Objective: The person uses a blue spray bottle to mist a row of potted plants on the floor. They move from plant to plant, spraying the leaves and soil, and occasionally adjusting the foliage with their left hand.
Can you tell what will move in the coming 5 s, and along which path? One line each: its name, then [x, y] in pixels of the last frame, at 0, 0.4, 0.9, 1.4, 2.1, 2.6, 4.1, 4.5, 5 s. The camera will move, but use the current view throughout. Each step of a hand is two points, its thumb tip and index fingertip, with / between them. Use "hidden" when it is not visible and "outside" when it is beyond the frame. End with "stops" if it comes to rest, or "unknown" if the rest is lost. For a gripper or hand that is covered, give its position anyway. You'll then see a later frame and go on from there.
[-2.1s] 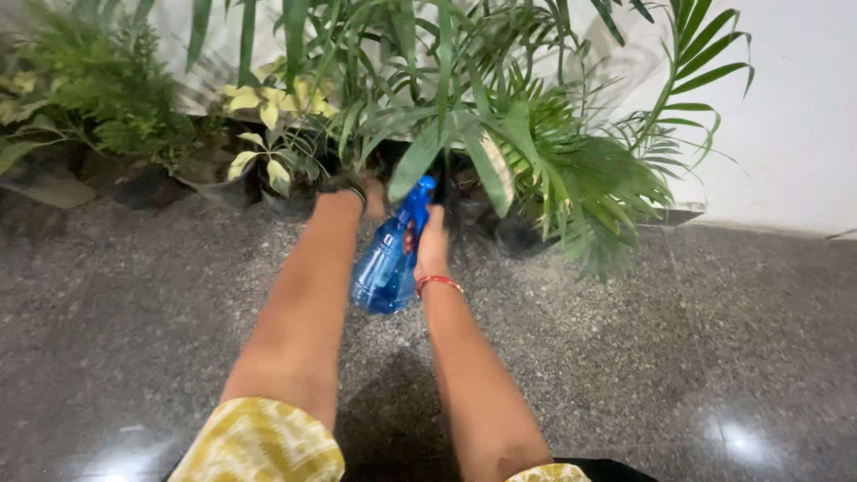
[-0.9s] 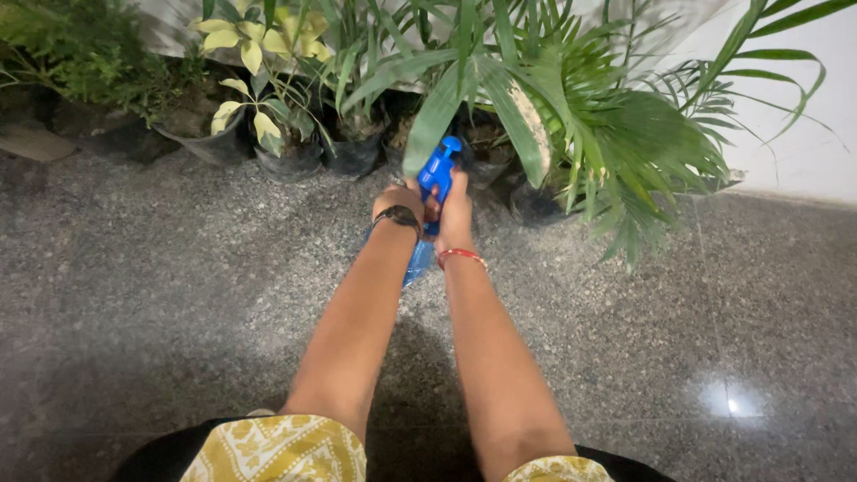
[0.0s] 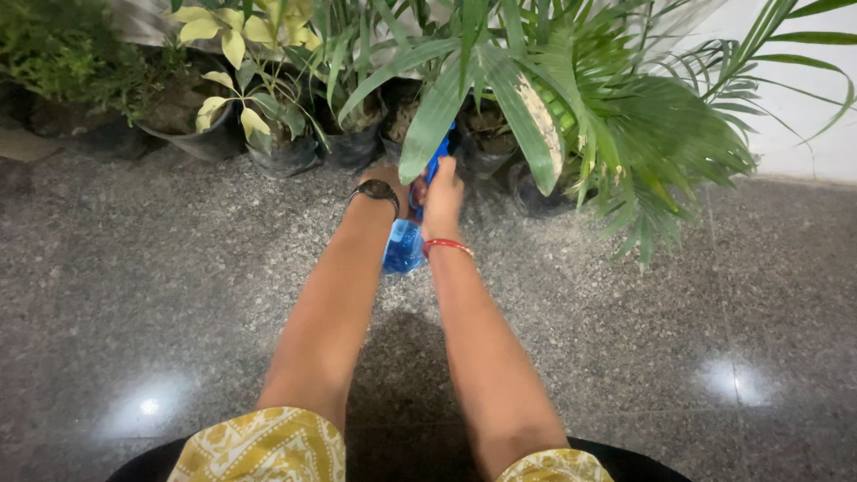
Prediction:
blue spray bottle: [415, 214] [417, 213] [413, 212] [413, 213] [411, 206] [380, 225] [371, 211] [362, 207] [360, 204]
left hand: [407, 205]/[401, 166] [414, 208]/[408, 155] [415, 218]/[404, 160] [414, 218]/[402, 167] [410, 187]/[409, 184] [377, 224]/[371, 195] [381, 217]/[382, 180] [385, 200]/[374, 161] [360, 223]/[372, 193]
right hand: [446, 154]/[424, 175] [449, 148]/[418, 165] [445, 139]/[412, 161] [445, 152]/[422, 175] [439, 157]/[419, 181] [406, 172]/[386, 194] [395, 188]/[387, 197] [393, 176]/[378, 191] [377, 171]/[365, 188]

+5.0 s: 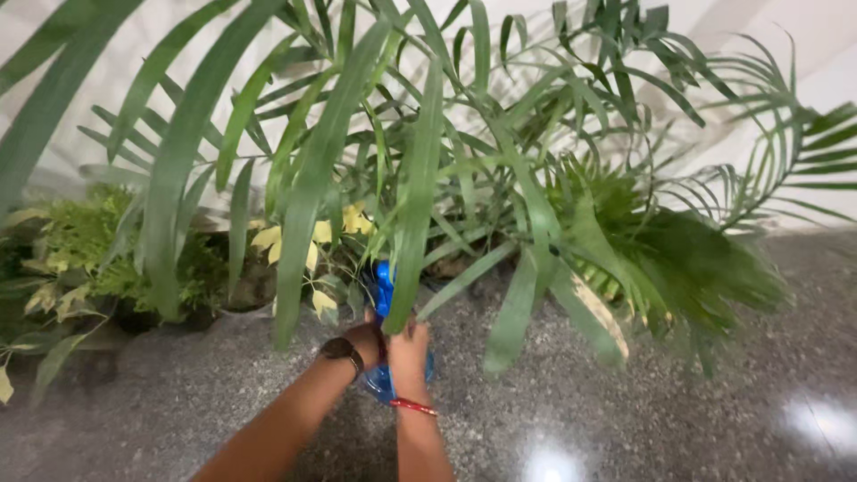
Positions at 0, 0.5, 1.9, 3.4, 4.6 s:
blue spray bottle: [387, 340] [373, 347] [362, 341] [341, 369] [334, 367]
left hand: [391, 354]/[394, 319] [380, 353]/[370, 323] [372, 347]/[355, 295] [335, 361]/[341, 350] [323, 374]/[340, 332]
right hand: [397, 311]/[390, 329] [378, 320]/[364, 340] [373, 315]/[357, 332] [350, 323]/[338, 349] [350, 317]/[340, 338]

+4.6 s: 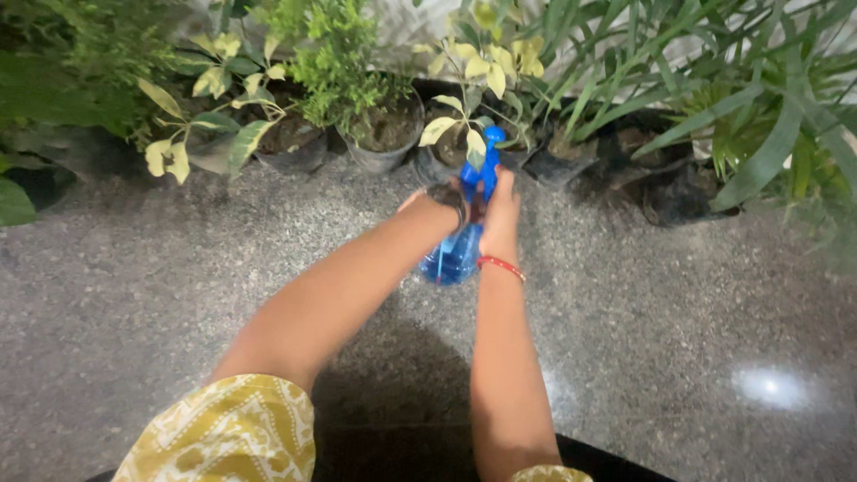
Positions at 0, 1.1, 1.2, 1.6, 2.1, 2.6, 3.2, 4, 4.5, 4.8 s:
blue spray bottle: [466, 217] [453, 216] [453, 216] [455, 213] [453, 213] [457, 213] [458, 214] [456, 218] [442, 226] [403, 227]
left hand: [452, 221]/[471, 188] [442, 169]/[436, 129] [450, 175]/[442, 132] [456, 200]/[439, 141] [459, 210]/[437, 139] [468, 185]/[433, 144] [459, 181]/[441, 160] [455, 181]/[444, 152] [444, 191]/[435, 183] [412, 228]/[407, 214]
right hand: [503, 170]/[485, 189] [491, 168]/[470, 194] [489, 165]/[471, 194] [487, 165]/[469, 193] [486, 166]/[465, 186] [489, 159]/[469, 184] [489, 162]/[469, 190] [488, 165]/[467, 191] [469, 178]/[453, 199] [427, 175]/[416, 204]

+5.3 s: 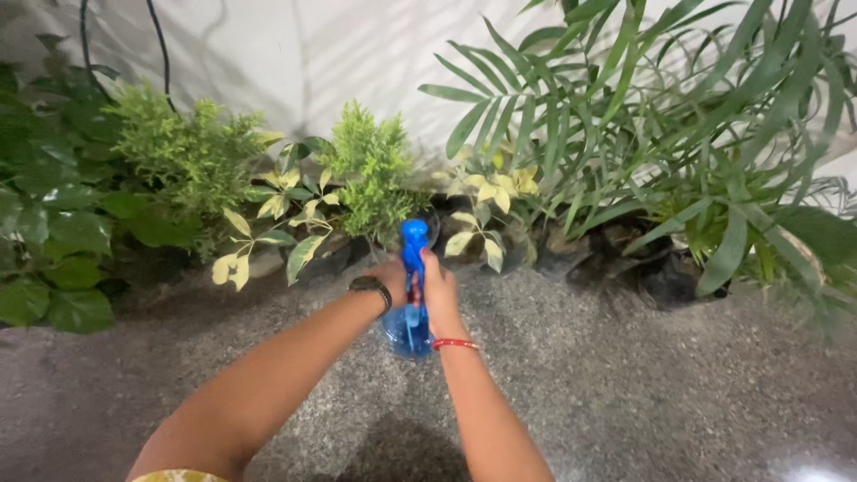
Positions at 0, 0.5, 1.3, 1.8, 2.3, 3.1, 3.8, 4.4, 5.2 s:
blue spray bottle: [411, 295] [411, 297] [413, 296] [416, 290] [414, 293] [396, 305] stops
left hand: [412, 292]/[399, 274] [416, 284]/[407, 274] [416, 290]/[406, 253] [416, 299]/[401, 257] [420, 299]/[399, 260] [403, 320]/[389, 270] [395, 325]/[381, 276] [396, 326]/[382, 281] [397, 317]/[380, 286]
right hand: [427, 252]/[416, 281] [428, 250]/[415, 278] [432, 246]/[419, 278] [439, 245]/[425, 272] [425, 249]/[416, 277] [412, 266]/[397, 289] [410, 268]/[395, 293] stops

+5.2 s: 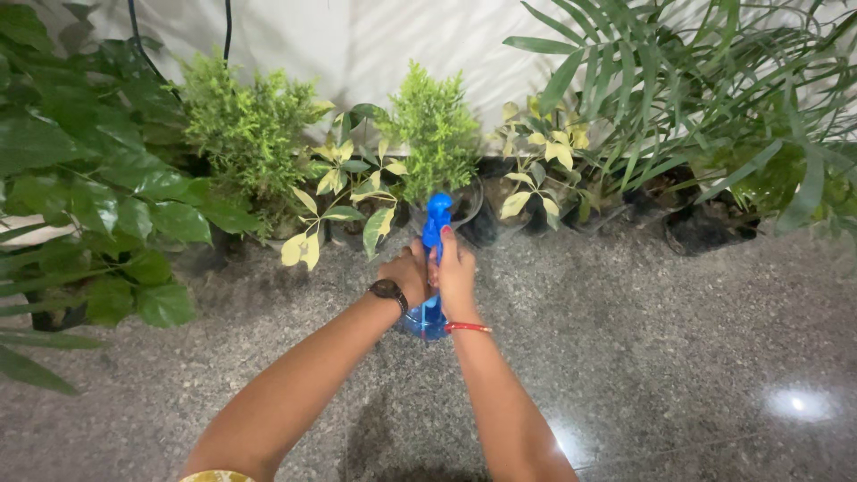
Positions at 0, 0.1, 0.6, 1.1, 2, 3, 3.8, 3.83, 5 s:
blue spray bottle: [431, 272] [431, 272] [431, 273] [437, 276] [388, 280] [377, 272] stops
left hand: [435, 280]/[415, 249] [434, 281]/[415, 251] [435, 280]/[416, 252] [444, 286]/[424, 245] [389, 267]/[365, 203] [355, 184]/[343, 177] [338, 216]/[324, 210] [339, 216]/[325, 213] [347, 214]/[340, 225]
right hand: [449, 231]/[434, 257] [450, 232]/[435, 257] [451, 230]/[434, 257] [464, 234]/[446, 256] [399, 227]/[394, 265] [391, 217]/[384, 244] [379, 215]/[374, 249] stops

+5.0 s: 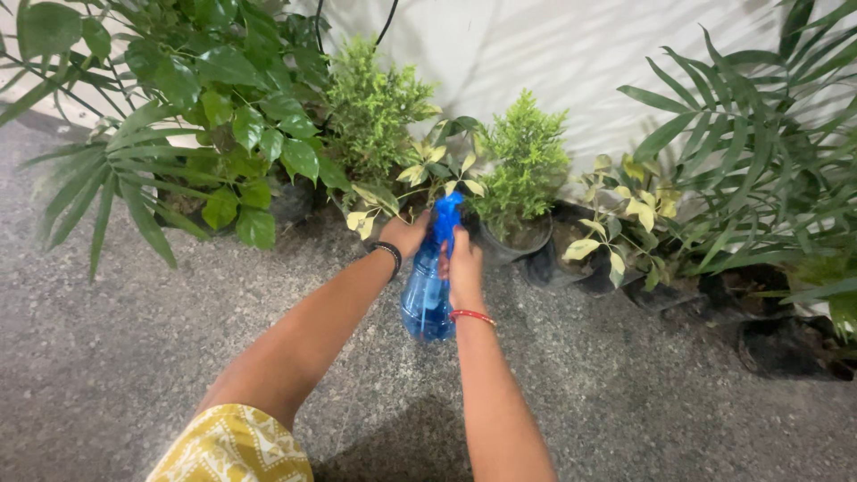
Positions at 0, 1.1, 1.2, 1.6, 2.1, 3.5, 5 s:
blue spray bottle: [434, 273] [426, 272] [425, 272] [425, 273] [424, 272] [417, 307] [370, 260]
left hand: [427, 211]/[415, 220] [427, 212]/[427, 211] [426, 211]/[428, 212] [426, 209]/[428, 210] [425, 202]/[424, 209] [445, 270]/[428, 261] [373, 243]/[356, 204]
right hand: [459, 224]/[444, 248] [448, 226]/[434, 251] [448, 228]/[434, 251] [448, 225]/[434, 251] [448, 225]/[433, 251] [446, 292]/[420, 310] [390, 218]/[374, 243]

